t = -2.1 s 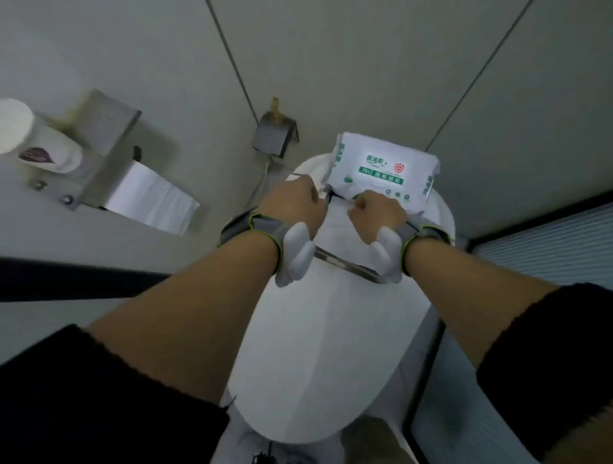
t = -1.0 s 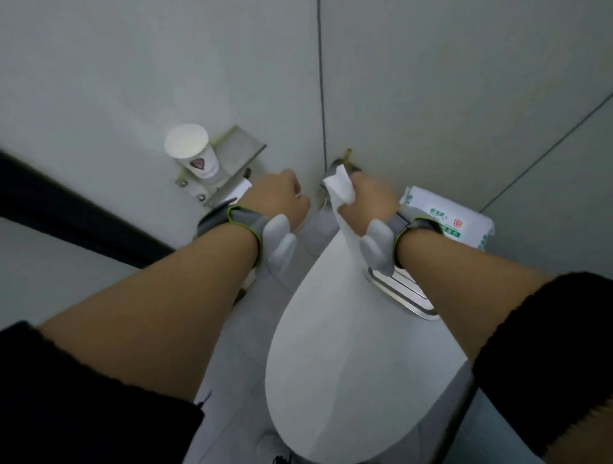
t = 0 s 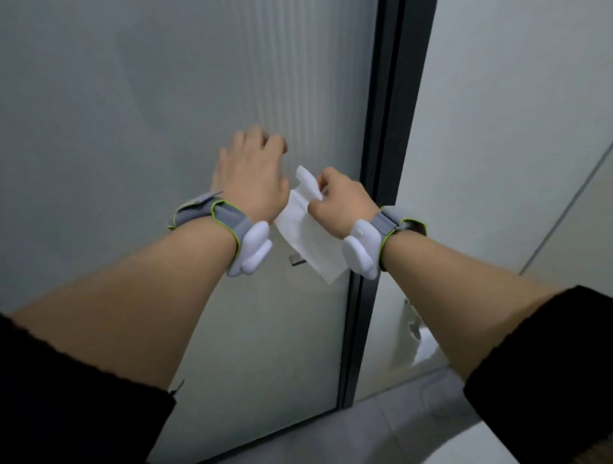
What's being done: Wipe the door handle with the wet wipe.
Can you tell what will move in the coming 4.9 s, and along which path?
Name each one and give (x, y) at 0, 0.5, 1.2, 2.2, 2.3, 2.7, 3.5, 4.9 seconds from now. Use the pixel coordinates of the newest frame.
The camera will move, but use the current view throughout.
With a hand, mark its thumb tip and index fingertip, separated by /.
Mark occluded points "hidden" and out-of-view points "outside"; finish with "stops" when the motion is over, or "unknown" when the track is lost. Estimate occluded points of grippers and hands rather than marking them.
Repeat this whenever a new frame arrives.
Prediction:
white wet wipe: (309, 230) (302, 256) (296, 260) (292, 265) (294, 261) (332, 240) (338, 247) (348, 257)
left hand: (276, 171)/(277, 146) (263, 195)/(282, 128) (259, 201)/(283, 132) (263, 200)/(282, 134) (262, 200)/(283, 133) (263, 199)/(283, 134) (283, 214)/(283, 139) (283, 214)/(282, 137)
right hand: (312, 199)/(315, 196) (316, 237)/(310, 224) (299, 248)/(295, 246) (297, 255)/(281, 255) (301, 254)/(288, 253) (349, 247)/(343, 247) (337, 245)/(342, 242) (356, 245)/(361, 242)

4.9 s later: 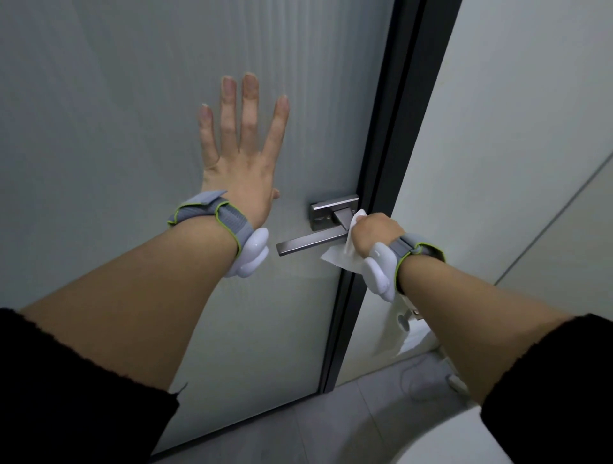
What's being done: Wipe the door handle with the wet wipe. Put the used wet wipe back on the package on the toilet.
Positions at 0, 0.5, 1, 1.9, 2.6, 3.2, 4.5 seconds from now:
white wet wipe: (347, 247) (346, 244) (323, 248) (310, 241) (265, 264) (359, 260) outside
left hand: (274, 194)/(277, 95) (284, 193)/(285, 93) (278, 194)/(278, 97) (276, 195)/(277, 100) (265, 189)/(279, 106) (362, 200)/(353, 178) outside
right hand: (357, 235)/(361, 231) (371, 224)/(371, 222) (340, 224)/(338, 240) (324, 222)/(334, 235) (272, 243)/(265, 245) (381, 227)/(365, 240) outside

